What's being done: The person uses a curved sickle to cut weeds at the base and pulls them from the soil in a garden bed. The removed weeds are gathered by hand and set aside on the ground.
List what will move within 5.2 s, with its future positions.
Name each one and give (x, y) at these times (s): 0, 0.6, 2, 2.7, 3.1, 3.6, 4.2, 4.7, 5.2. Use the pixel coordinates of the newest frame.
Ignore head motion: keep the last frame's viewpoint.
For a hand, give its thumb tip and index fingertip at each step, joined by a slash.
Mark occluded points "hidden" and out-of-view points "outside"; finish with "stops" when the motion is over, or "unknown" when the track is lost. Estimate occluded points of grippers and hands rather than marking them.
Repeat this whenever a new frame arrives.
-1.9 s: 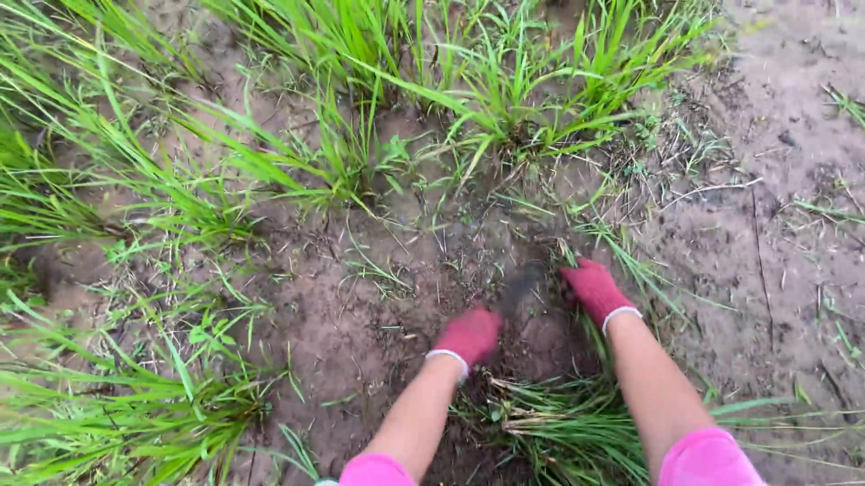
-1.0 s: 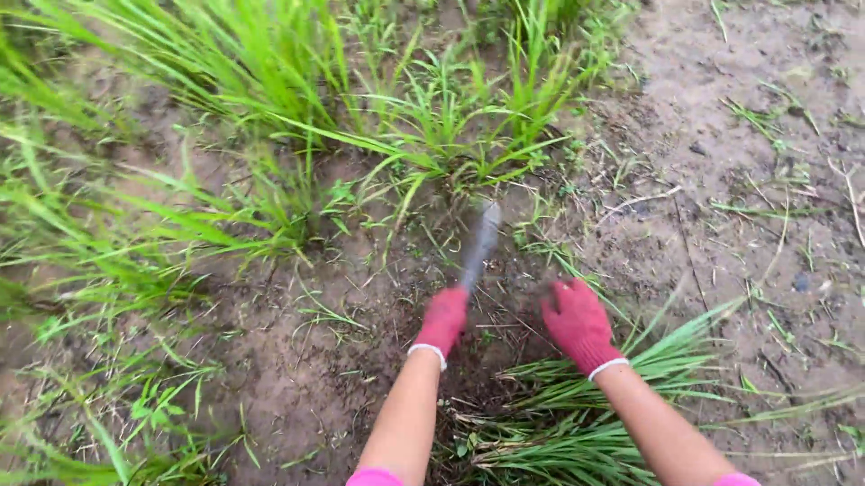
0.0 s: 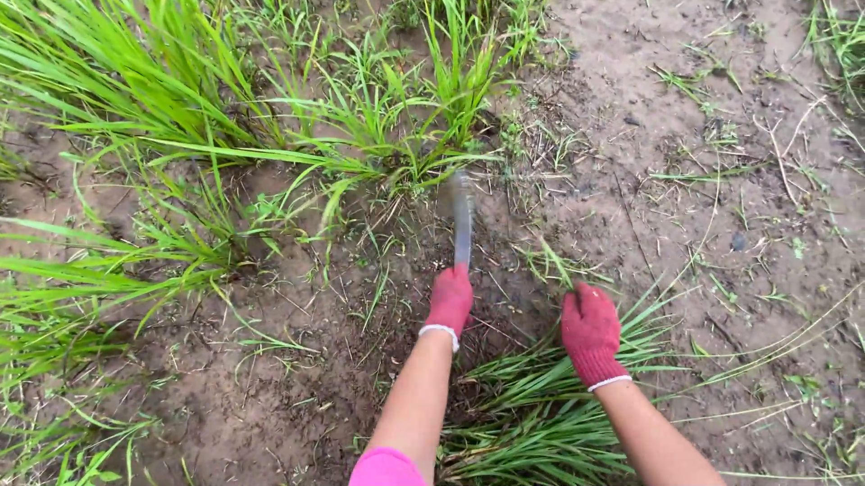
curved metal sickle: (462, 232) (455, 259) (438, 340) (411, 354) (430, 354) (366, 333) (378, 297) (205, 365) (233, 307)
large bundle of long grass: (554, 405) (554, 405) (552, 434) (560, 421) (547, 371) (539, 376) (526, 375) (525, 351) (493, 337)
left hand: (498, 315)/(486, 333) (458, 307)/(451, 329) (407, 364)/(400, 391) (384, 399)/(370, 414) (402, 394)/(390, 413) (364, 393)/(364, 406) (378, 341)/(394, 355) (199, 404)/(210, 422) (243, 343)/(241, 324)
right hand: (568, 295)/(572, 290) (587, 286)/(589, 280) outside/(453, 412) (486, 470)/(467, 383) (508, 419)/(482, 365) (471, 408)/(438, 374) (443, 378)/(465, 389) (467, 404)/(454, 377) (462, 399)/(453, 373)

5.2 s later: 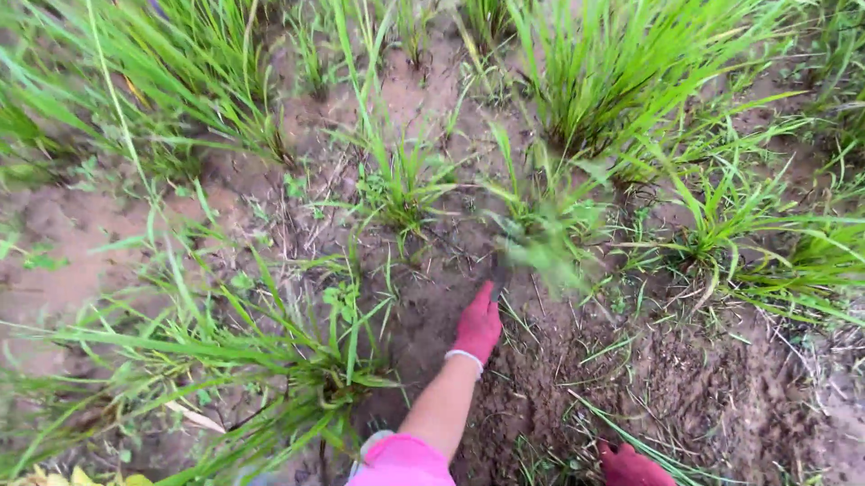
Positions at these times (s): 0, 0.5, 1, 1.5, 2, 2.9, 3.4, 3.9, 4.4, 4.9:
curved metal sickle: (499, 270) (471, 249) (482, 285) (425, 218) (513, 270) (477, 231) (589, 302) (507, 221) (559, 311) (512, 259)
large bundle of long grass: (669, 462) (667, 462) (700, 480) outside stops
grass clump with pale roots: (541, 223) (541, 223) (541, 223) (606, 251) (695, 326) (683, 411) (673, 425) (681, 438) (690, 441) (705, 430)
left hand: (491, 304)/(490, 285) (453, 286)/(456, 272) (477, 301)/(477, 288) (426, 268)/(428, 258) (479, 282)/(480, 264) (493, 273)/(501, 270) (552, 313)/(559, 305) (506, 266)/(516, 264) (532, 334)/(538, 323) (519, 311)/(518, 301)
right hand: (600, 484)/(598, 452) (591, 480)/(595, 447) (517, 361)/(527, 361) (535, 240)/(538, 249) (628, 300)/(630, 310) (606, 398)/(607, 374) (589, 417)/(592, 387) (592, 424)/(596, 394) (604, 423)/(607, 391) (618, 407)/(626, 379)

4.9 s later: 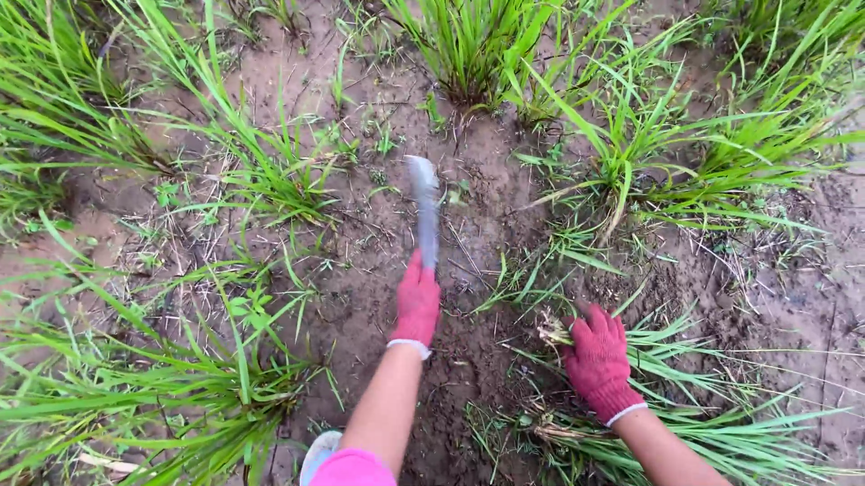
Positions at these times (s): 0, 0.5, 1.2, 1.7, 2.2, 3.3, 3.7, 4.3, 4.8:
curved metal sickle: (427, 220) (531, 312) (488, 214) (544, 361) (486, 260) (497, 236) (523, 234) (571, 268) (552, 280)
grass clump with pale roots: (642, 354) (649, 342) (660, 346) (681, 350) (684, 352) (680, 349) (673, 357) (681, 343) (687, 283)
left hand: (441, 273)/(444, 264) (505, 323)/(513, 316) (500, 280)/(503, 267) (499, 368)/(508, 359) (465, 308)/(467, 290) (481, 278)/(482, 272) (524, 234)/(515, 247) (557, 301)/(559, 281) (533, 296)/(537, 279)
right hand: (566, 347)/(568, 318) (571, 324)/(580, 305) (583, 327)/(594, 307) (607, 333)/(619, 313) (610, 332)/(622, 313) (603, 333)/(612, 314) (594, 349)/(598, 319) (597, 315)/(607, 297) (604, 243)/(613, 224)

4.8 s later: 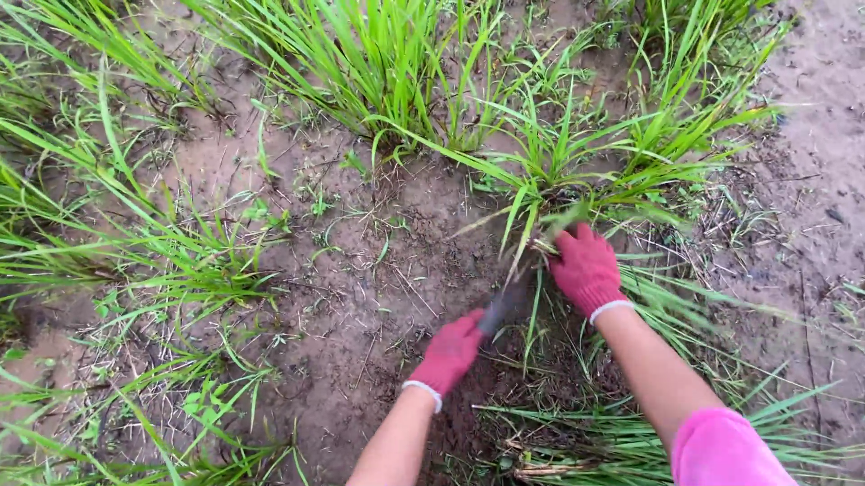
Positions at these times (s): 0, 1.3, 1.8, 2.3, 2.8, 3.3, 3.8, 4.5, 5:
curved metal sickle: (500, 308) (460, 259) (541, 298) (605, 378) (533, 303) (543, 347) (502, 325) (480, 257) (456, 216)
grass clump with pale roots: (635, 283) (764, 394) (733, 399) (738, 395) (740, 388) (739, 389) (720, 364) (665, 384) (667, 376)
left hand: (483, 329)/(488, 309) (463, 305)/(459, 291) (520, 336)/(514, 319) (580, 385)/(590, 366) (505, 356)/(515, 334) (503, 362)/(500, 361) (472, 372)/(471, 353) (477, 308)/(473, 278) (466, 262)/(469, 247)
right hand: (550, 258)/(555, 237) (674, 393)/(664, 373) (657, 394)/(648, 371) (656, 388)/(649, 361) (663, 388)/(653, 355) (668, 386)/(658, 358) (645, 382)/(635, 336) (583, 380)/(574, 366) (586, 372)/(585, 363)

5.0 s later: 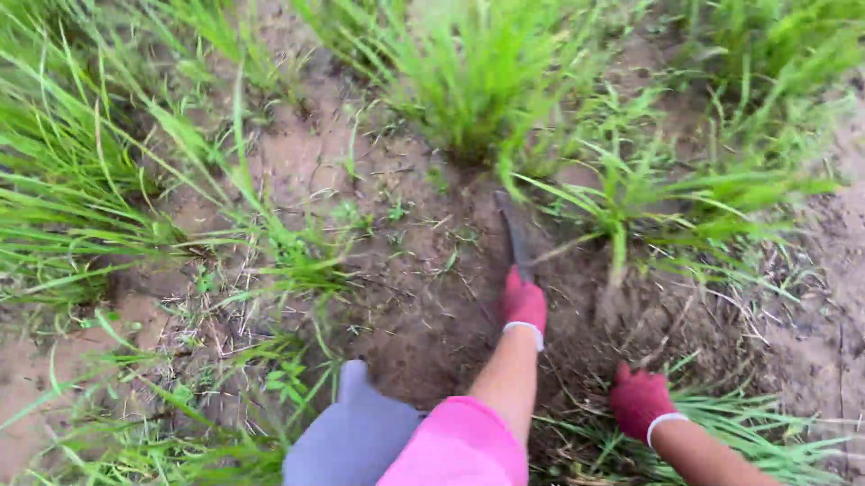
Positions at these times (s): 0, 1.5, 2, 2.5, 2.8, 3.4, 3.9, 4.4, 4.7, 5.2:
curved metal sickle: (516, 240) hidden hidden hidden hidden (524, 237) (530, 258) (564, 271) (580, 267) (542, 220)
spreading broad-bladed grass clump: (622, 205) (622, 205) (622, 205) (622, 205) (622, 205) (622, 205) (700, 230) (749, 266) (759, 270) (760, 279)
left hand: (522, 285)/(524, 271) (493, 202)/(485, 201) (489, 190)/(483, 218) (492, 239)/(492, 234) (498, 235)/(502, 227) (508, 250)/(506, 253) (513, 292)/(498, 307) (548, 298)/(535, 308) (562, 303)/(544, 313) (550, 291)/(537, 302)
right hand: (622, 403)/(621, 394) (541, 205)/(544, 213) (535, 200)/(542, 203) (541, 218)/(545, 225) (581, 293)/(581, 289) (599, 324)/(592, 320) (600, 241)/(600, 239) (634, 262)/(638, 261) (650, 267)/(651, 267) (662, 275)/(657, 274)

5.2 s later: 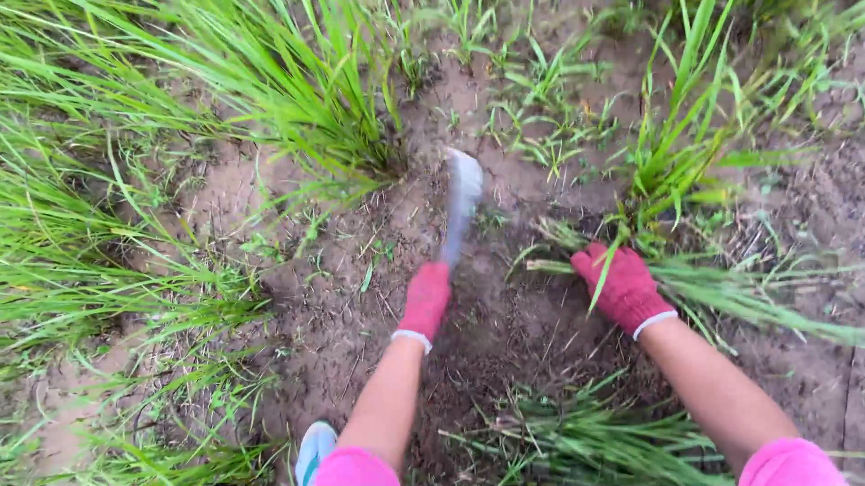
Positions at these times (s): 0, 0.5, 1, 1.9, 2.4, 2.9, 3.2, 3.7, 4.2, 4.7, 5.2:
curved metal sickle: (457, 223) (502, 293) (495, 279) (483, 248) (522, 295) (579, 262) (492, 202) (557, 268) (555, 190) (596, 220) (543, 165)
spreading broad-bladed grass clump: (676, 283) (675, 285) (678, 300) (702, 368) (647, 394) stops
upright green grass clump: (669, 165) (669, 165) (669, 165) (669, 165) (669, 165) (669, 165) (669, 165) (669, 165) (735, 229) (773, 270) (800, 311)
left hand: (467, 300)/(460, 311) (474, 307)/(468, 315) (468, 305)/(459, 317) (489, 319)/(474, 335) (505, 315)/(488, 325) (538, 307)/(527, 314) (510, 282)/(500, 282) (532, 298)/(516, 307) (534, 266)/(518, 272) (583, 269)/(555, 285) (571, 232)/(560, 253)
right hand: (590, 273)/(585, 273) (583, 265)/(584, 268) (596, 281)/(598, 284) (629, 382)/(612, 373) (574, 294)/(572, 293) (630, 246)/(634, 245) (646, 256)/(645, 260) (623, 255)/(618, 254) (646, 215)/(652, 212) (684, 246)/(682, 251) (704, 288)/(701, 291)

